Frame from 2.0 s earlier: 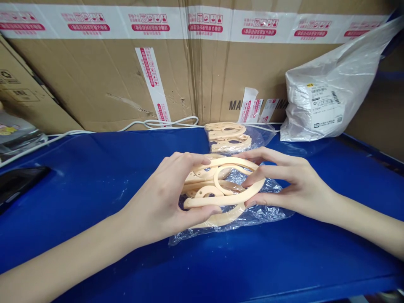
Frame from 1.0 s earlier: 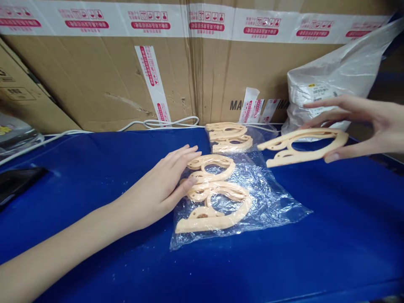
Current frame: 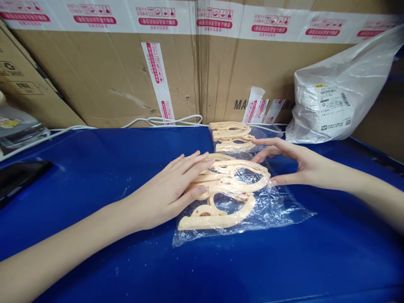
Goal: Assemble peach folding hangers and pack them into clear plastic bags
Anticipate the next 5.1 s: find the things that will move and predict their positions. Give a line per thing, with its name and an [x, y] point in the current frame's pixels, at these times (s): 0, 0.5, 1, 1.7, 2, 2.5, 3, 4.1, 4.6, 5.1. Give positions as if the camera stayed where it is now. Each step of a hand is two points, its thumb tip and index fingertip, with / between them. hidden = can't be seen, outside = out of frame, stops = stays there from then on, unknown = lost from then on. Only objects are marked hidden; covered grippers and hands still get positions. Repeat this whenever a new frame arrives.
peach folding hanger: [235, 177] [221, 175] [218, 175] [213, 172] hidden hidden hidden hidden hidden hidden
clear plastic hanger bag: [234, 198] [234, 199] [231, 197] [230, 192] [235, 194] [257, 201] [243, 191] [315, 111] [273, 121] [248, 127]
left hand: [207, 189]/[216, 163] [209, 187]/[215, 165] [208, 179]/[218, 165] [209, 189]/[220, 163] [238, 215]/[247, 176] [265, 227]/[277, 174] [263, 209]/[269, 210] [248, 168]/[262, 131] [223, 139]/[220, 126] [220, 131]/[220, 127]
right hand: [265, 186]/[249, 144] [252, 179]/[243, 149] [247, 178]/[240, 151] [265, 159]/[260, 143] [268, 164]/[259, 145] [274, 153]/[263, 130] [255, 183]/[238, 155] [314, 95]/[302, 97] unknown

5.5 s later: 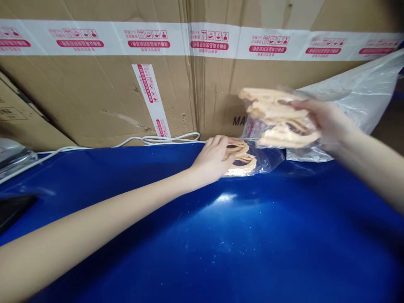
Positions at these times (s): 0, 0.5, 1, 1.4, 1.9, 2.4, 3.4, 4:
clear plastic hanger bag: [282, 120] [304, 132] [281, 143] [247, 153] [220, 154] [222, 153] [226, 153] [226, 153]
clear plastic hanger bag: [240, 157] [232, 161] [225, 164] [218, 167] [223, 172] stops
right hand: [289, 108]/[275, 111] [307, 118]/[291, 121] [286, 131]/[276, 129] [249, 142]/[250, 141] [223, 139]/[225, 129] [224, 140]/[227, 127] [274, 221]/[254, 200] [280, 179]/[267, 172]

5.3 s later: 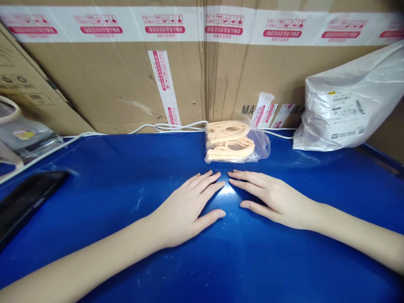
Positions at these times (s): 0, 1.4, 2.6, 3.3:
clear plastic hanger bag: [235, 140] [235, 140] [233, 137] [229, 145]
left hand: [226, 215]/[225, 185] [225, 212]/[226, 185] [214, 130]/[212, 135] [212, 129]/[208, 129]
right hand: [243, 204]/[229, 182] [244, 202]/[230, 182] [246, 126]/[248, 132] [242, 137]/[242, 128]

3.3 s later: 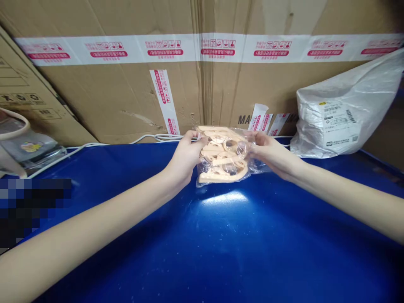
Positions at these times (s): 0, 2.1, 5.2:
clear plastic hanger bag: [225, 155] [353, 197] [356, 189]
clear plastic hanger bag: hidden [236, 154] [371, 176]
left hand: [209, 140]/[205, 140] [216, 141]/[214, 140] [209, 155]/[206, 159]
right hand: [237, 147]/[238, 139] [313, 181]/[305, 163] [315, 174]/[311, 153]

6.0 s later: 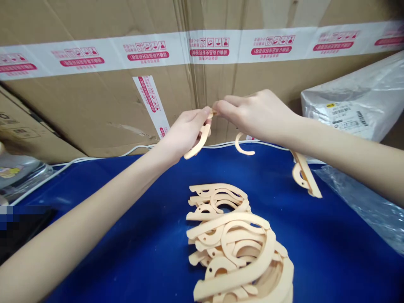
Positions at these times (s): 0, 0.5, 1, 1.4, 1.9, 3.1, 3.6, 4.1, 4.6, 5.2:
peach folding hanger: [249, 130] [283, 121] [228, 115] [224, 137] [216, 144] [236, 132] [232, 127] [267, 165] [256, 137] [238, 120]
peach hanger end piece: [198, 141] [190, 163] hidden hidden hidden [185, 166] stops
peach hanger hook: hidden hidden hidden hidden hidden [212, 138] [221, 150] [215, 160] stops
left hand: [211, 107]/[208, 128] [199, 147]/[193, 153] [216, 124]/[226, 133] [214, 158]/[230, 131] [213, 151]/[228, 139] [221, 113]/[218, 129] [223, 127]/[222, 139] [219, 155]/[213, 159] [240, 137]/[244, 155] [222, 125]/[230, 129]
right hand: [234, 112]/[221, 113] [238, 96]/[239, 108] [257, 89]/[267, 84] [233, 126]/[232, 126] [242, 133]/[232, 134] [234, 126]/[235, 127] [248, 133]/[240, 134] [240, 147]/[237, 155] [260, 107]/[253, 110] [251, 116]/[245, 114]

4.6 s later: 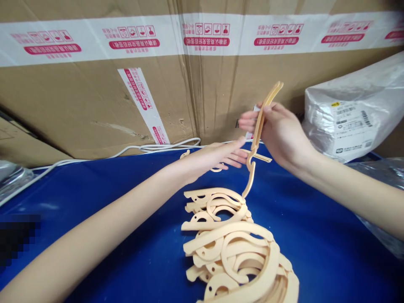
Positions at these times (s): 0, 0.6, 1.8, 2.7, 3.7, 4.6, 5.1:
peach folding hanger: [258, 139] [239, 121] [221, 144] [266, 142] [251, 130] [250, 157] [251, 163]
peach hanger end piece: hidden hidden [207, 154] [178, 167] stops
peach folding hanger: [235, 259] [235, 259] [235, 259] [235, 259] [235, 259] [235, 259] [225, 222]
left hand: [241, 139]/[244, 159] [220, 126]/[230, 130] [212, 137]/[213, 150] [187, 153]/[181, 158] [190, 153]/[186, 153] [214, 261]/[203, 230] [210, 234]/[201, 238]
right hand: [262, 107]/[255, 110] [253, 116]/[247, 114] [233, 150]/[229, 150] [260, 137]/[260, 138] [251, 131]/[254, 127] [248, 158]/[250, 153] [221, 237]/[220, 226]

